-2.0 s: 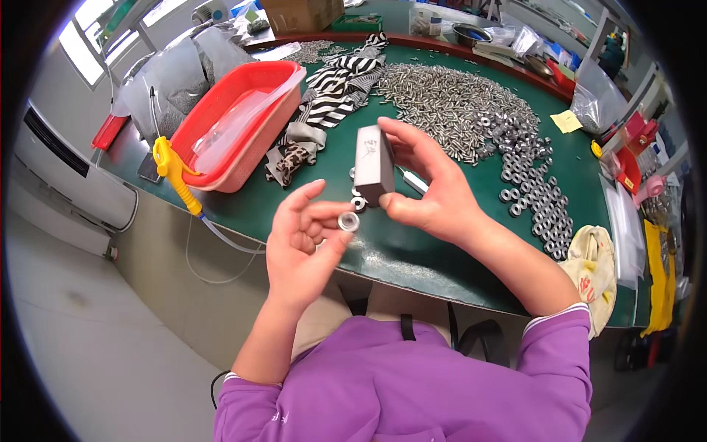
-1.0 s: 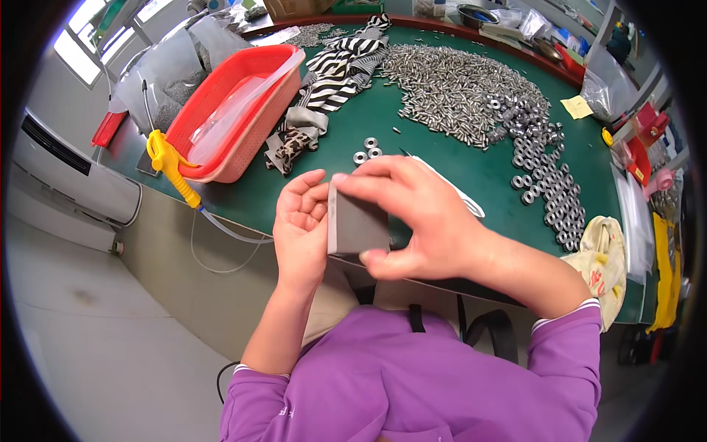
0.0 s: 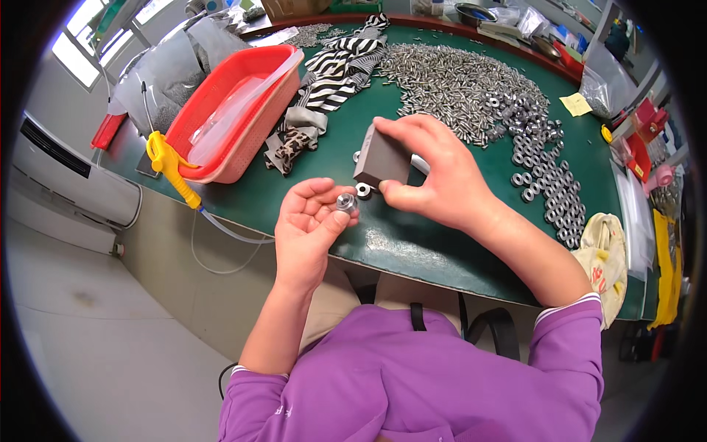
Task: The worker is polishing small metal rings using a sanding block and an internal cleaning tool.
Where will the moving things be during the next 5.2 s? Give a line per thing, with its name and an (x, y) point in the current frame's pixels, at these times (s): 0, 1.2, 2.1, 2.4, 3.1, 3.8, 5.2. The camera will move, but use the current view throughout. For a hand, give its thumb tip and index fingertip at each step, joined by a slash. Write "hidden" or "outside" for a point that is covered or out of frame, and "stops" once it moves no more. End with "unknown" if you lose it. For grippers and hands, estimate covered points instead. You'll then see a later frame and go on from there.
grey sanding block: (382, 158) (383, 152) (399, 140) (348, 105) (310, 122) stops
small metal ring: (347, 203) (346, 197) (293, 200) (251, 208) (204, 240) (165, 275) (166, 277)
yellow air blow gun: (167, 161) (167, 161) (167, 161) (167, 161) (167, 161) (172, 157) (130, 169)
left hand: (341, 212)/(330, 183) (338, 206)/(334, 181) (278, 205)/(287, 177) (239, 215)/(248, 201) (194, 249)/(198, 228) (157, 284)/(159, 268) (164, 281)/(151, 272)
right hand: (391, 183)/(385, 122) (392, 178)/(386, 117) (404, 165)/(401, 106) (352, 124)/(345, 75) (245, 211)/(232, 182) (183, 181)/(196, 192) (150, 189)/(150, 184)

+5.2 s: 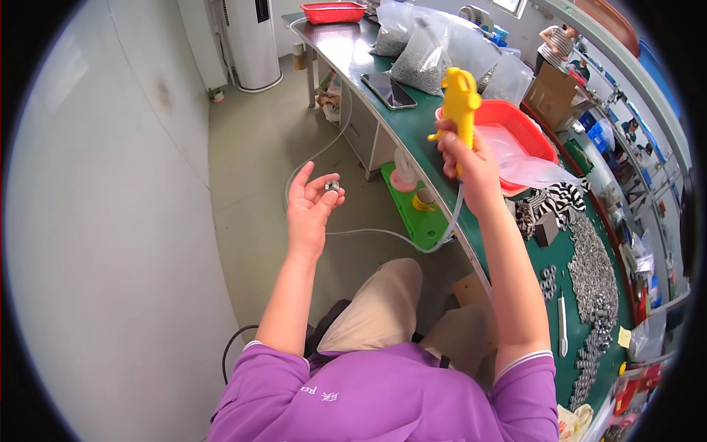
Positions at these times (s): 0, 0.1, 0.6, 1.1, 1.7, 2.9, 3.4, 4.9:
small metal ring: (331, 187) (321, 185) (297, 182) (290, 184) (297, 184) (299, 188) (286, 187) (366, 209)
yellow air blow gun: (461, 107) (416, 135) (409, 225) (401, 246) (403, 246) (398, 249) (388, 253) (487, 140)
left hand: (331, 190)/(315, 164) (325, 189)/(292, 159) (303, 184)/(258, 160) (295, 187)/(253, 164) (302, 186)/(262, 165) (289, 187)/(297, 180) (275, 186)/(281, 179) (356, 213)/(365, 191)
right hand: (447, 136)/(440, 128) (412, 177)/(417, 173) (406, 257)/(401, 251) (399, 270)/(411, 258) (401, 270)/(413, 257) (400, 272)/(410, 260) (394, 275)/(404, 262) (484, 162)/(507, 137)

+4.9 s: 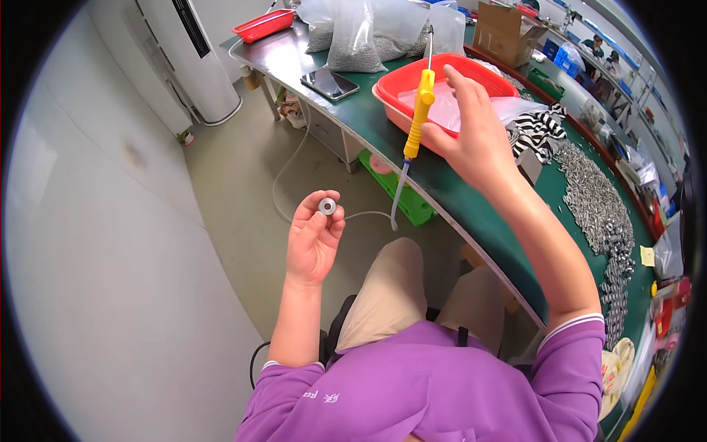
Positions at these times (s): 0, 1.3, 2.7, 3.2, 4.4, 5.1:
small metal ring: (327, 207) (492, 233) (492, 105) hidden hidden hidden
translucent plastic bag: (444, 108) (444, 108) (444, 108) (473, 94) (483, 73) (485, 90)
left hand: (318, 213)/(321, 190) (483, 226)/(498, 219) (494, 106)/(491, 96) (487, 100)/(487, 94) (485, 107)/(475, 100) (533, 145)/(558, 136)
right hand: (431, 122)/(447, 89) (525, 257)/(526, 222) (457, 317)/(455, 315) stops

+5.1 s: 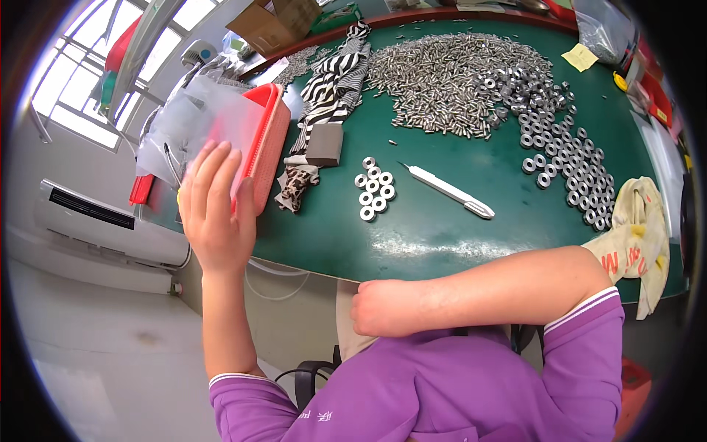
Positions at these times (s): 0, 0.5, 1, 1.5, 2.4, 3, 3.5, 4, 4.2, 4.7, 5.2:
yellow air blow gun: (180, 199) (180, 199) (180, 199) (180, 199) (335, 329) (353, 322) (240, 276) (168, 214) (187, 210) (192, 214) (192, 214)
leopard print rag: (295, 185) (302, 179) (297, 181) (292, 188) (292, 188) (292, 188) (292, 188) (292, 188) (292, 188) (297, 176) (387, 209)
white pen-shaped deburring tool: (451, 191) (451, 191) (451, 191) (451, 191) (446, 190) (458, 178) (459, 169) (455, 170) (454, 170) (454, 133) (472, 110)
left hand: (242, 176)/(237, 149) (295, 189)/(301, 179) (299, 201)/(292, 178) (176, 209)/(157, 208) (343, 329)/(328, 295) (365, 329)/(356, 296) (263, 274)/(244, 247) (176, 204)/(170, 196) (197, 206)/(183, 204) (300, 189)/(297, 174) (381, 235)/(379, 221)
right hand: (378, 322)/(378, 321) (378, 324)/(379, 320) (376, 324)/(375, 321) (378, 319)/(374, 319) (460, 215)/(453, 174) (477, 198)/(463, 170) (477, 186)/(464, 154) (476, 191)/(463, 160) (475, 189)/(460, 157) (481, 162)/(470, 120) (491, 144)/(486, 106)

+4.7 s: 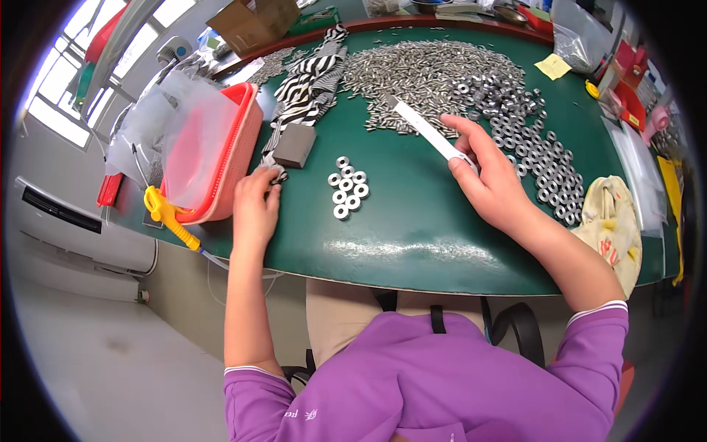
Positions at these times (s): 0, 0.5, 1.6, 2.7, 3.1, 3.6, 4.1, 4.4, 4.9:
leopard print rag: (273, 175) (368, 204) (394, 172) (264, 187) (258, 200) stops
white pen-shaped deburring tool: (432, 135) (449, 114) (445, 127) (436, 166) (433, 161) (435, 163) (445, 152) (578, 94) (580, 133)
small metal ring: (340, 211) (340, 211) (340, 211) (340, 211) (343, 211) (299, 131) (344, 112) (350, 118) (362, 121)
left hand: (275, 188)/(273, 173) (361, 230)/(361, 216) (423, 201)/(403, 179) (270, 209)/(265, 184) (351, 220)/(331, 208) (303, 131)/(300, 117) (338, 115)/(346, 100) (341, 119)/(344, 105) (350, 124)/(357, 115)
right hand: (457, 162)/(448, 123) (468, 146)/(464, 110) (462, 153)/(457, 119) (454, 181)/(440, 161) (452, 181)/(440, 158) (460, 172)/(448, 158) (468, 163)/(465, 145) (583, 113)/(587, 104) (587, 143)/(591, 138)

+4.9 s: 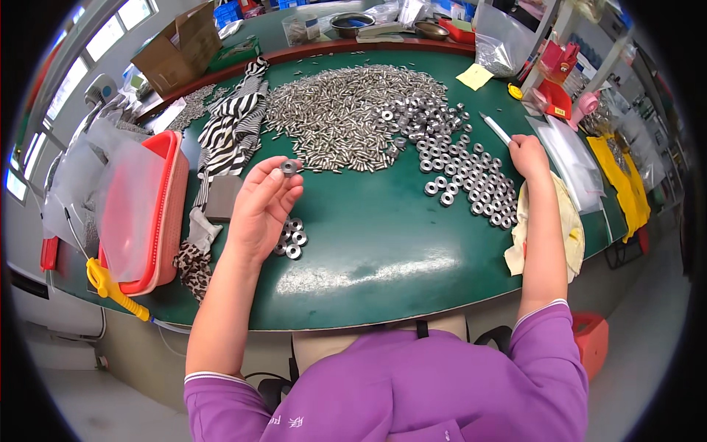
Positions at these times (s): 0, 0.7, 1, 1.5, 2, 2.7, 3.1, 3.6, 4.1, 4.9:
grey sanding block: (223, 198) (224, 198) (215, 204) (384, 151) (375, 192) (383, 189) (364, 233) stops
small metal ring: (288, 167) (298, 172) (302, 174) (309, 178) (338, 199) (334, 203) (287, 162) (275, 153) (264, 150) (261, 144)
pile of small metal pins: (342, 115) (342, 115) (342, 115) (342, 115) (342, 115) (342, 115) (342, 115) (335, 98) (333, 96) (324, 88)
left hand: (276, 171)/(281, 159) (316, 184)/(323, 173) (310, 189)/(317, 182) (301, 185)/(303, 170) (336, 204)/(336, 189) (319, 205)/(322, 193) (275, 167)/(278, 157) (264, 160)/(265, 150) (253, 156)/(254, 147) (252, 153)/(251, 143)
right hand: (511, 143)/(514, 137) (236, 204)/(234, 173) (228, 214)/(221, 184) (398, 178)/(395, 129) (390, 225)/(387, 170) (395, 226)/(393, 177) (377, 204)/(371, 165) (320, 142)/(317, 134) (324, 104)/(323, 98) (300, 136)/(300, 128)

